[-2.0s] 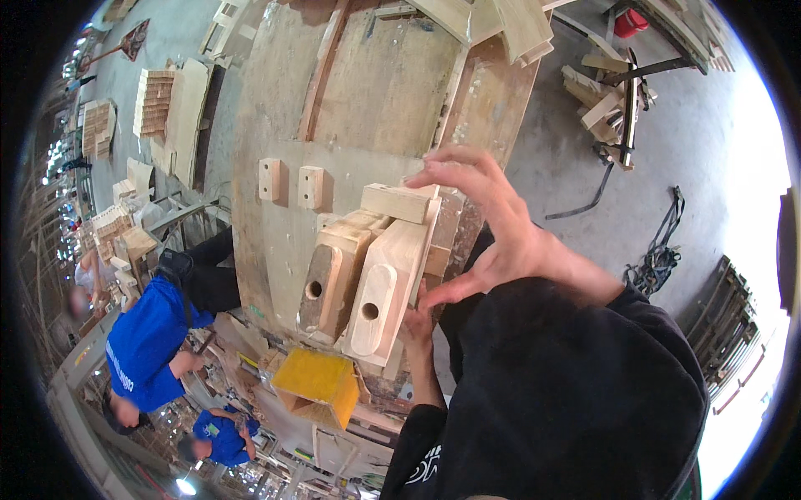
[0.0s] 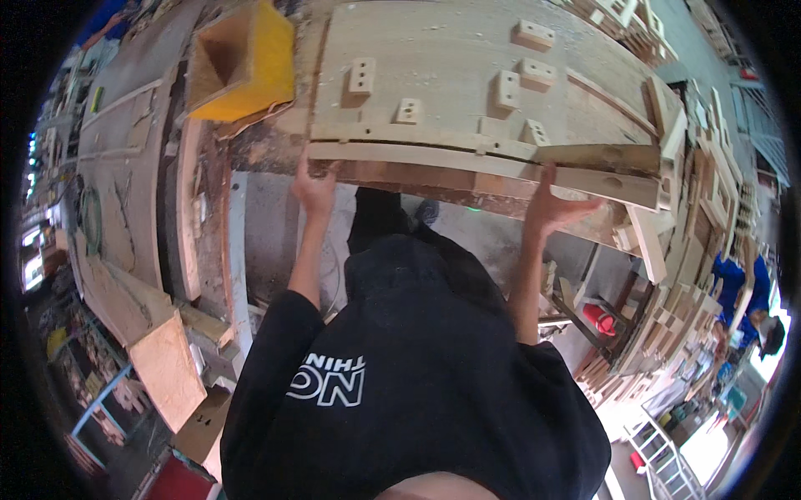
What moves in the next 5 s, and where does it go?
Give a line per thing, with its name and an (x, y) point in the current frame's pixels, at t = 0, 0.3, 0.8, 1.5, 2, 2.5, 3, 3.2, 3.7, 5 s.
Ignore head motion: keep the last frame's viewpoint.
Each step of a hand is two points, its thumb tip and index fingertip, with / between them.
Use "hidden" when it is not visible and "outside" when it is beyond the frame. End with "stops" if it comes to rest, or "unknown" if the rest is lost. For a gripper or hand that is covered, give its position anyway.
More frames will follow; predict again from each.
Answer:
L-shaped light wooden frame piece: (501, 166) (514, 164) (514, 163) (494, 160) (496, 167) (504, 202) (642, 195) (709, 144) (742, 255) (654, 184)
left hand: (346, 158)/(309, 139) (391, 170)/(363, 133) (484, 193)/(471, 140) (348, 153)/(303, 123) (406, 176)/(409, 147) (403, 196)/(418, 162) (524, 28)/outside (557, 34)/outside (425, 126)/(424, 92) (390, 166)/(379, 122)
right hand: (554, 164)/(615, 193) (586, 152)/(654, 203) (544, 151)/(616, 187) (593, 154)/(669, 217) (536, 180)/(599, 191) (556, 319)/(519, 286) (561, 358)/(593, 315) (631, 311)/(690, 319) (647, 292)/(672, 271) (503, 258)/(492, 217)

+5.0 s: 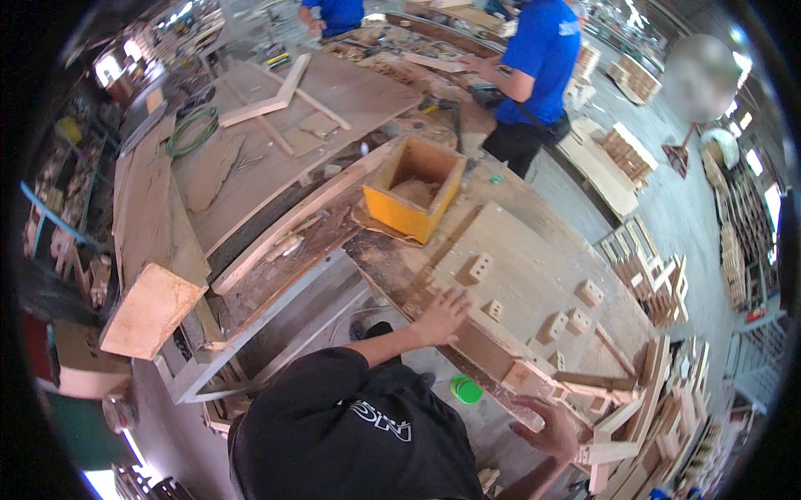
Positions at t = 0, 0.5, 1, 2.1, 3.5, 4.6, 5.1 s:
L-shaped light wooden frame piece: (283, 96) (283, 96) (288, 102) (570, 296) (534, 343) (547, 348) (523, 370)
left hand: (456, 341)/(470, 307) (341, 274)/(340, 258) (300, 281)/(294, 271) (472, 373)/(477, 341) (474, 344)/(503, 314) (481, 350)/(496, 321) (490, 361)/(506, 323)
right hand: (515, 429)/(521, 403) (320, 147)/(327, 130) (258, 125)/(269, 108) (569, 408)/(633, 364) (548, 385)/(596, 414) (569, 382)/(612, 403) (552, 379)/(583, 414)

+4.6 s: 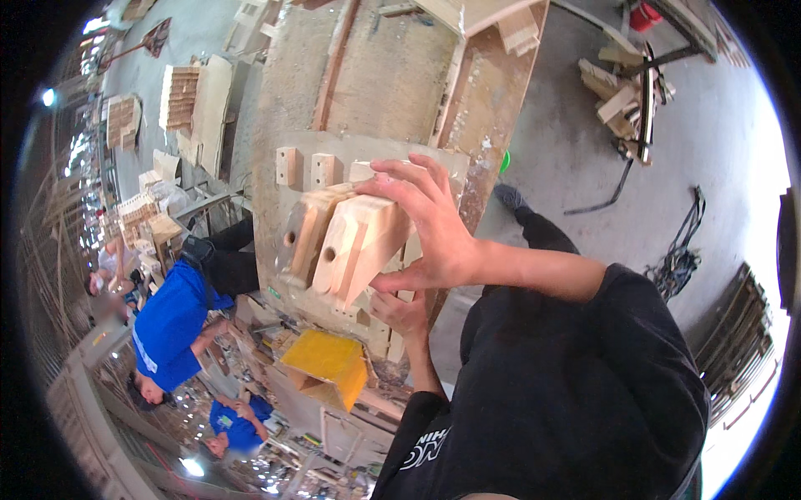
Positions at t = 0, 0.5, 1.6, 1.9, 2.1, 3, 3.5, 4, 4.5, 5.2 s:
L-shaped light wooden frame piece: (369, 244) (418, 242) (409, 253) (412, 251) (432, 235) (396, 358) (340, 404) hidden outside outside
left hand: (421, 276)/(381, 281) (426, 270)/(376, 276) (424, 310)/(384, 317) (432, 285)/(394, 279) (435, 285)/(401, 276) (285, 363)/(255, 399) (209, 370)/(200, 453) (370, 282)/(343, 279) (388, 281)/(373, 278) (389, 273)/(374, 271)
right hand: (379, 278)/(366, 185) (405, 206)/(433, 143) (393, 195)/(417, 127) (453, 156)/(412, 96) (538, 119)/(472, 144) (513, 348)/(463, 326) (523, 332)/(505, 353) (645, 118)/(641, 90) (581, 77)/(578, 58) outside

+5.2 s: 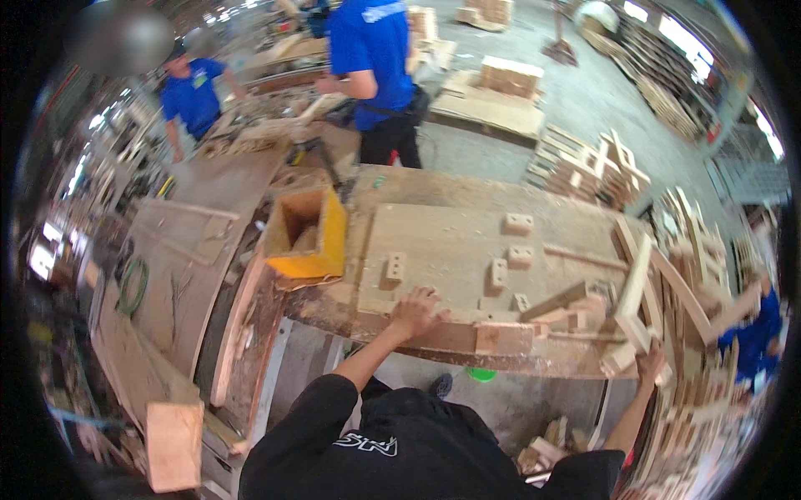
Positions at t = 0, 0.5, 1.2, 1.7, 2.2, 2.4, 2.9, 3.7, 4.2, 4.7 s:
left hand: (455, 310)/(446, 295) (457, 311)/(446, 297) (458, 306)/(442, 288) (453, 307)/(438, 288) (455, 306)/(439, 288) (455, 307)/(440, 289) (450, 306)/(435, 286) (444, 303)/(430, 284) (448, 300)/(433, 282) (440, 295)/(427, 278)
right hand: (651, 355)/(664, 334) (639, 355)/(657, 337) (599, 267)/(603, 246) (568, 264)/(570, 274) (572, 260)/(573, 278) (573, 260)/(574, 278) (567, 259)/(571, 273) (559, 255)/(564, 274) (558, 250)/(566, 267) (556, 247)/(564, 264)

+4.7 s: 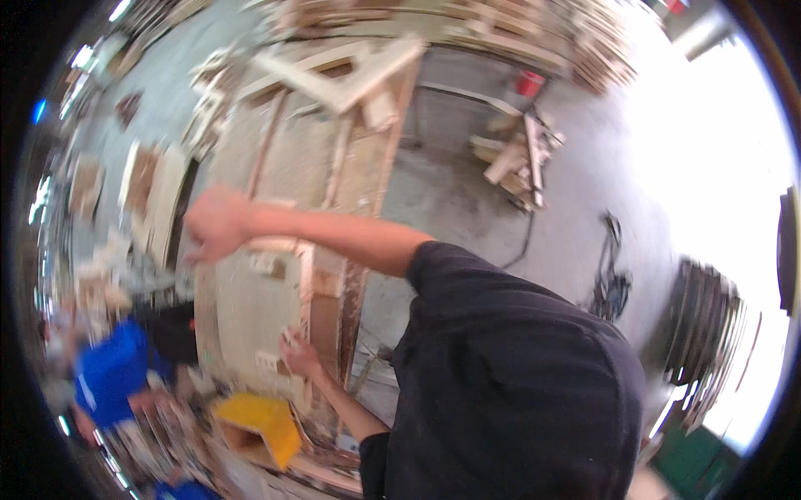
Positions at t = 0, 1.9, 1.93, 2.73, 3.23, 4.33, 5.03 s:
left hand: (290, 326)/(280, 332) (290, 324)/(281, 331) (290, 325)/(282, 332) (290, 325)/(280, 332) (296, 322)/(286, 329) (298, 318)/(286, 326) (295, 296)/(295, 310)
right hand: (194, 259)/(217, 238) (193, 253)/(215, 238) (193, 253)/(215, 238) (193, 254)/(207, 245) (199, 246)/(206, 235) (207, 222)/(207, 224) (197, 167)/(215, 169)

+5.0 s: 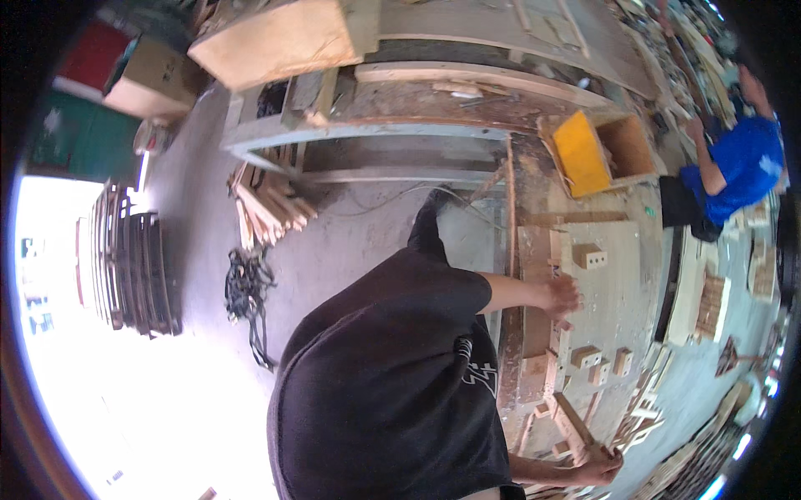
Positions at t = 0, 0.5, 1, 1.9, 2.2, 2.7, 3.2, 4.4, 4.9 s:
left hand: (568, 332)/(567, 306) (571, 331)/(574, 303) (572, 328)/(584, 300) (324, 239)/(328, 231) (283, 235)/(290, 227) (277, 244)/(285, 236) (334, 328)/(340, 314) (294, 291)/(299, 282) (230, 271)/(234, 267)
right hand: (624, 458)/(616, 448) (632, 455)/(621, 447) (630, 455)/(622, 443) (415, 368)/(455, 348) (280, 344)/(331, 328) (241, 420)/(288, 400) (369, 482)/(394, 466) (326, 383)/(352, 366) (204, 264)/(220, 261)

